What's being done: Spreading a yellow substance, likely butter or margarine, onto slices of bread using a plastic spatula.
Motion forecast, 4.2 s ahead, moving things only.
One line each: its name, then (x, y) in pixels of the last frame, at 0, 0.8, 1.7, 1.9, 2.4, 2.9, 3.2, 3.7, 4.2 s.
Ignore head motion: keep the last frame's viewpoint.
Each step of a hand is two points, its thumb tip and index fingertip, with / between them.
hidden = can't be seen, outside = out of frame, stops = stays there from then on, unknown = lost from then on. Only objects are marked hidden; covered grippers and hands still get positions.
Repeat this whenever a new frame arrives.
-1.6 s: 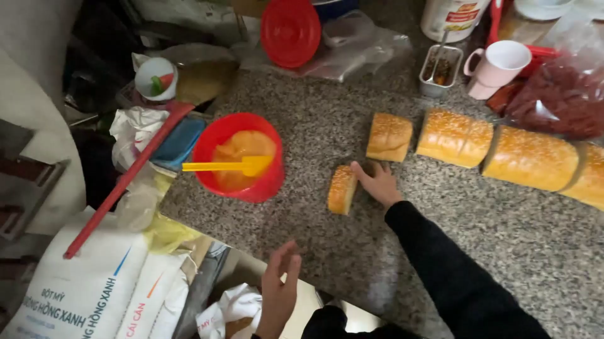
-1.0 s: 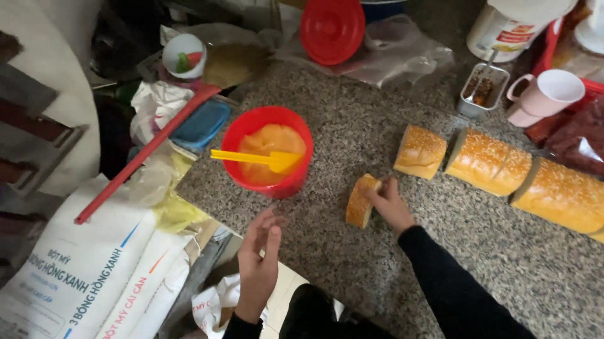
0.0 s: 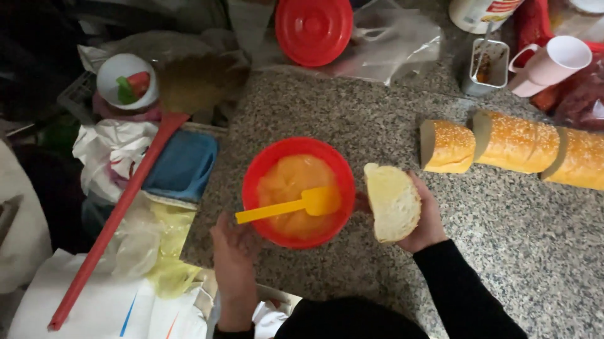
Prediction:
yellow plastic spatula: (293, 205) (289, 227) (295, 209) (293, 209) (287, 198) (316, 240) (330, 228) (346, 195) (369, 241)
sesame bread slice: (392, 202) (399, 230) (399, 223) (398, 223) (400, 211) (412, 211) (398, 236) (401, 259) (407, 261)
left hand: (212, 229)/(226, 212) (292, 226)/(291, 220) (306, 212)/(302, 217) (305, 209)/(299, 216) (305, 208)/(294, 204) (347, 263)/(347, 240) (373, 242)/(355, 242) (398, 209)/(371, 206) (418, 267)/(392, 254)
right hand: (411, 172)/(371, 172) (414, 205)/(380, 201) (425, 196)/(386, 193) (427, 195)/(386, 192) (431, 185)/(389, 178) (425, 181)/(380, 180) (401, 193)/(364, 203) (393, 210)/(369, 215) (397, 260)/(387, 208)

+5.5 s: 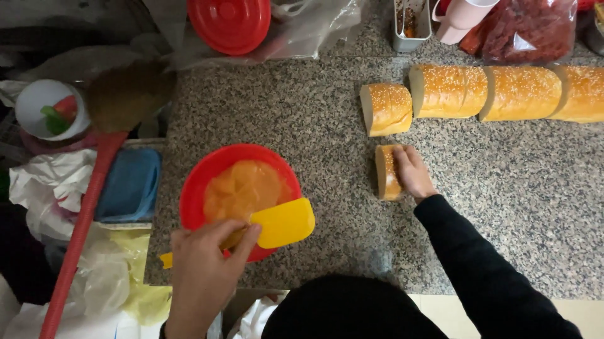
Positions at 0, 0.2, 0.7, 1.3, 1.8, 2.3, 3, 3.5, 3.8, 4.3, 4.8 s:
yellow plastic spatula: (245, 235) (245, 237) (239, 228) (206, 213) (208, 216) (233, 205) (223, 201) (245, 211) (247, 206) (221, 185) (241, 209)
sesame bread slice: (376, 110) (376, 110) (376, 110) (348, 101) (329, 121) (347, 186) (342, 190) (339, 192) (335, 206) (343, 208) (349, 206)
left hand: (257, 228)/(252, 234) (258, 229)/(251, 236) (249, 223)/(244, 225) (213, 214)/(210, 210) (220, 210)/(218, 204) (241, 203)/(243, 210) (233, 198)/(229, 199) (265, 217)/(262, 199) (260, 201)/(254, 201) (247, 173)/(232, 183) (257, 200)/(254, 203)
right hand: (397, 147)/(390, 151) (399, 147)/(396, 143) (372, 114)/(385, 109) (327, 107)/(363, 87) (323, 112)/(350, 89) (355, 151)/(327, 160) (355, 154)/(327, 161) (353, 152)/(316, 164) (345, 163)/(316, 163) (355, 164)/(323, 173) (364, 163)/(332, 170)

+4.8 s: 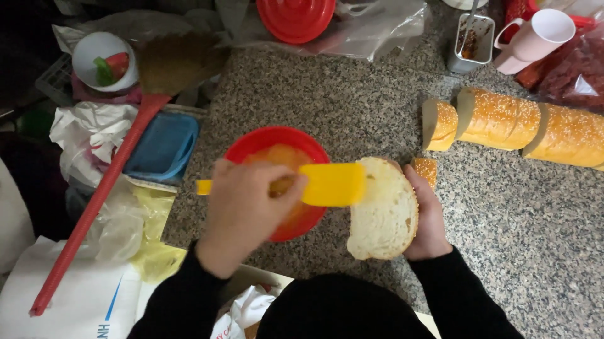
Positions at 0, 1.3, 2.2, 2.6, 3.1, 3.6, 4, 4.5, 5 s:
yellow plastic spatula: (288, 186) (271, 183) (274, 185) (268, 180) (300, 208) (327, 158) (346, 170) (354, 202) (323, 165)
sesame bread slice: (383, 209) (384, 202) (384, 200) (376, 190) (385, 179) (368, 222) (377, 230) (384, 233) (381, 225)
left hand: (307, 180)/(300, 183) (282, 183)/(280, 192) (287, 184)/(281, 191) (277, 178)/(273, 180) (322, 214)/(317, 202) (359, 167)/(339, 155) (378, 178)/(360, 167) (377, 222)/(367, 199) (355, 169)/(332, 163)
right hand: (411, 169)/(375, 170) (410, 178)/(380, 172) (415, 179)/(379, 174) (409, 162)/(370, 160) (411, 155)/(377, 152) (369, 179)/(348, 192) (371, 193)/(359, 186) (376, 222)/(365, 188) (382, 199)/(360, 187)

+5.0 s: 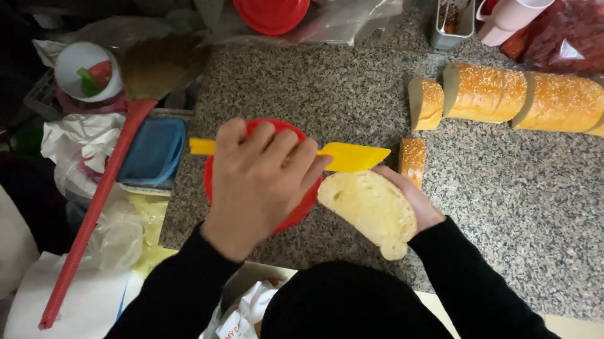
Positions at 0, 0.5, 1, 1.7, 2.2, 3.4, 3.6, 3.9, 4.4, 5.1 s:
yellow plastic spatula: (297, 153) (306, 202) (281, 194) (279, 199) (265, 200) (248, 179) (255, 175) (257, 178) (250, 180) (286, 196)
sesame bread slice: (369, 209) (381, 197) (410, 184) (414, 227) (373, 192) (361, 193) (363, 200) (364, 203) (365, 194) (370, 187)
left hand: (330, 154)/(306, 150) (332, 198)/(309, 212) (307, 188)/(298, 184) (298, 194)/(287, 198) (285, 198)/(271, 197) (261, 181)/(263, 188) (263, 179)/(268, 191) (266, 177)/(272, 189) (261, 176)/(257, 180) (301, 201)/(304, 184)
right hand: (367, 183)/(346, 173) (387, 156)/(364, 168) (432, 148)/(398, 149) (433, 209)/(431, 195) (364, 202)/(395, 160) (376, 186)/(373, 152) (386, 164)/(365, 162) (385, 169)/(362, 173) (385, 160)/(359, 167) (392, 152)/(354, 156)

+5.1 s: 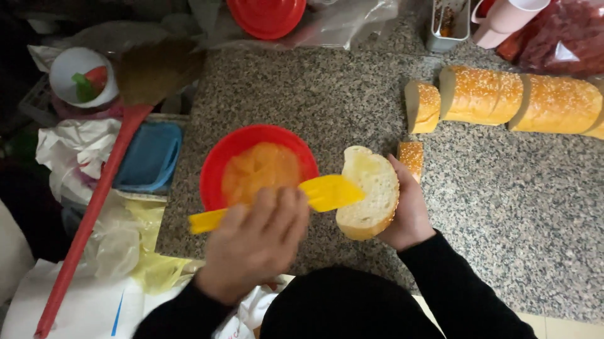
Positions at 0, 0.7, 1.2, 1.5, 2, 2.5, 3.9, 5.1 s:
yellow plastic spatula: (283, 204) (287, 160) (282, 201) (276, 188) (259, 182) (241, 185) (288, 194) (304, 172)
sesame bread slice: (368, 192) (362, 230) (368, 223) (369, 221) (361, 216) (345, 213) (351, 178) (363, 227)
left hand: (298, 209)/(301, 192) (317, 159)/(299, 159) (307, 195)/(290, 210) (298, 178)/(293, 176) (278, 172)/(268, 192) (253, 184)/(255, 193) (302, 190)/(300, 186) (309, 190)/(319, 169)
right hand: (390, 157)/(352, 162) (371, 174)/(335, 185) (389, 165)/(350, 164) (389, 164)/(354, 164) (389, 164)/(351, 163) (387, 172)/(356, 173) (382, 149)/(343, 150) (362, 191)/(355, 169)

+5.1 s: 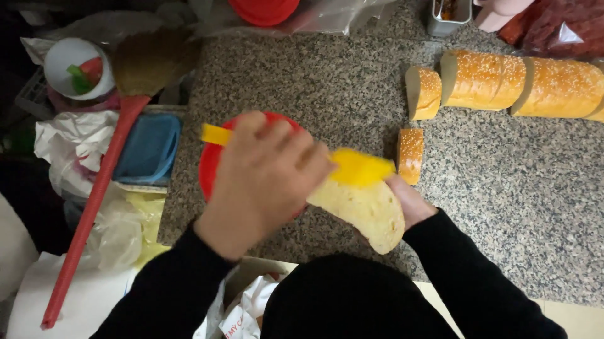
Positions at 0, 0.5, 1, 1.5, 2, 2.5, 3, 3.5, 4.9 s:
yellow plastic spatula: (304, 155) (276, 165) (304, 195) (279, 193) (283, 193) (281, 182) (260, 175) (253, 177) (241, 159)
sesame bread slice: (363, 209) (378, 198) (387, 180) (411, 224) (408, 218) stops
sesame bread slice: (423, 92) (423, 92) (423, 92) (423, 92) (423, 92) (423, 92) (419, 80) (334, 84) (338, 78)
sesame bread slice: (456, 78) (456, 78) (456, 78) (456, 78) (456, 78) (456, 78) (456, 78) (456, 78) (429, 65)
left hand: (309, 174)/(318, 152) (303, 155)/(291, 149) (325, 184)/(313, 212) (301, 185)/(284, 195) (305, 186)/(288, 197) (299, 176)/(286, 184) (274, 169)/(267, 175) (266, 170)/(259, 180) (252, 158)/(242, 156)
right hand: (362, 176)/(356, 156) (378, 154)/(354, 168) (407, 142)/(372, 144) (425, 203)/(424, 195) (412, 197)/(420, 191) (436, 118)/(455, 110) (411, 87)/(441, 72) (316, 90)/(345, 68) (404, 75)/(452, 49)

